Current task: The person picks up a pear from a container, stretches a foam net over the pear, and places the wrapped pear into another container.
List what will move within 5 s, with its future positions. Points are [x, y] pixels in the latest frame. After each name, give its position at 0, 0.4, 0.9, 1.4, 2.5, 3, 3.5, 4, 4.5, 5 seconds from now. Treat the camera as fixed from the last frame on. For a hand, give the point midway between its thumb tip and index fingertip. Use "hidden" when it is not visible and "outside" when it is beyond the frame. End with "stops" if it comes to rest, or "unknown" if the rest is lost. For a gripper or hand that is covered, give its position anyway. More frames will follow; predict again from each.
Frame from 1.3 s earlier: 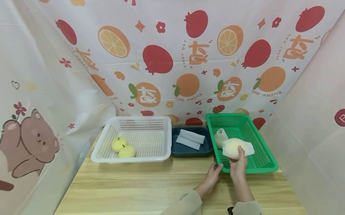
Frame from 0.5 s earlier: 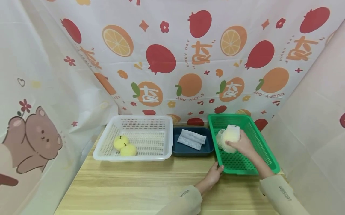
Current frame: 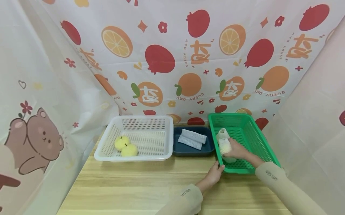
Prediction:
yellow pear: [129, 151] [129, 151] [129, 151] [129, 151] [129, 151] [129, 151] [129, 151] [129, 151] [134, 149] [138, 149]
right hand: [216, 147] [218, 152] [218, 154] [219, 148] [186, 138] [173, 148] [162, 155] [158, 152] stops

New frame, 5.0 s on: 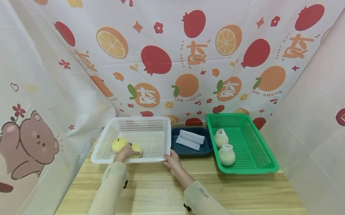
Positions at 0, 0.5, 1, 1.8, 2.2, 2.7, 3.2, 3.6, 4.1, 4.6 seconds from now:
yellow pear: [135, 150] [136, 150] [134, 141] [147, 139] [163, 146] [173, 155] [181, 158] [182, 159] [181, 162] [184, 163]
left hand: [125, 149] [127, 146] [123, 138] [136, 136] [153, 143] [163, 151] [168, 157] [169, 159] [169, 162] [171, 162]
right hand: [155, 152] [155, 153] [155, 153] [161, 146] [161, 145] [168, 152] [177, 155] [179, 156] [177, 158] [178, 160]

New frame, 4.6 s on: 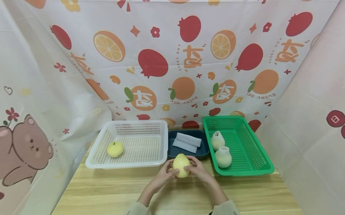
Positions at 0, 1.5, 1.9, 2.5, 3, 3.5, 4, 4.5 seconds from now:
yellow pear: [182, 165] [184, 171] [185, 170] [186, 173] stops
left hand: [168, 165] [173, 169] [175, 170] [177, 175] [178, 175] [177, 176] [172, 175] [167, 167]
right hand: [176, 162] [177, 165] [176, 167] [175, 173] stops

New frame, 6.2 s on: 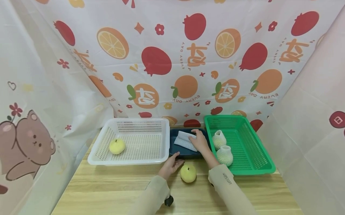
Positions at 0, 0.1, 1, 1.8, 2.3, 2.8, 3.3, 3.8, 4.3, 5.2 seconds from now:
white foam net sleeve: [188, 137] [188, 137] [186, 142] [185, 145] [185, 140] [186, 141] [185, 142] [184, 144] [190, 155] [181, 159]
left hand: [169, 154] [169, 154] [169, 154] [169, 155] [170, 154] [170, 154] [171, 156] [175, 154] [177, 157] [176, 158]
right hand: [181, 134] [181, 133] [184, 143] [185, 146] [184, 144] [184, 145] [182, 147] [178, 149] [180, 151] [180, 156]

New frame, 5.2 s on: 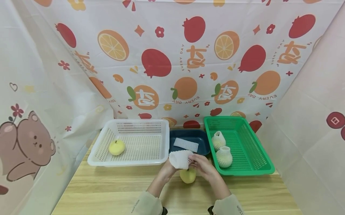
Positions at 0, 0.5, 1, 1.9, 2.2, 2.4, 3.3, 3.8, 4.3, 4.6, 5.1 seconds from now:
white foam net sleeve: [181, 159] [187, 154] [188, 156] [188, 169] [188, 170] stops
left hand: [176, 158] [172, 152] [175, 153] [173, 164] [173, 165] [173, 166] [170, 167] [170, 168] [170, 170] stops
right hand: [180, 157] [184, 150] [183, 152] [184, 164] [185, 165] [186, 165] [185, 165] [185, 166] [185, 167] [185, 168] [189, 168]

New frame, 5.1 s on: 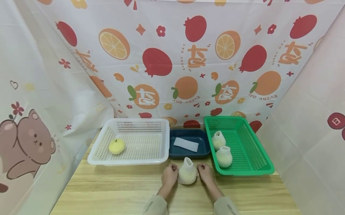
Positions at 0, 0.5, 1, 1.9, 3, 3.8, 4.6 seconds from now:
yellow pear: [188, 174] [188, 174] [186, 166] [184, 155] [183, 151] [182, 151] [188, 152]
white foam net sleeve: [188, 172] [188, 171] [185, 163] [182, 152] [183, 150] [182, 151] [188, 153]
left hand: [168, 170] [178, 173] [173, 164] [172, 149] [171, 146] [173, 149] [170, 151]
right hand: [189, 167] [186, 169] [185, 161] [175, 155] [176, 154] [177, 155] [183, 150]

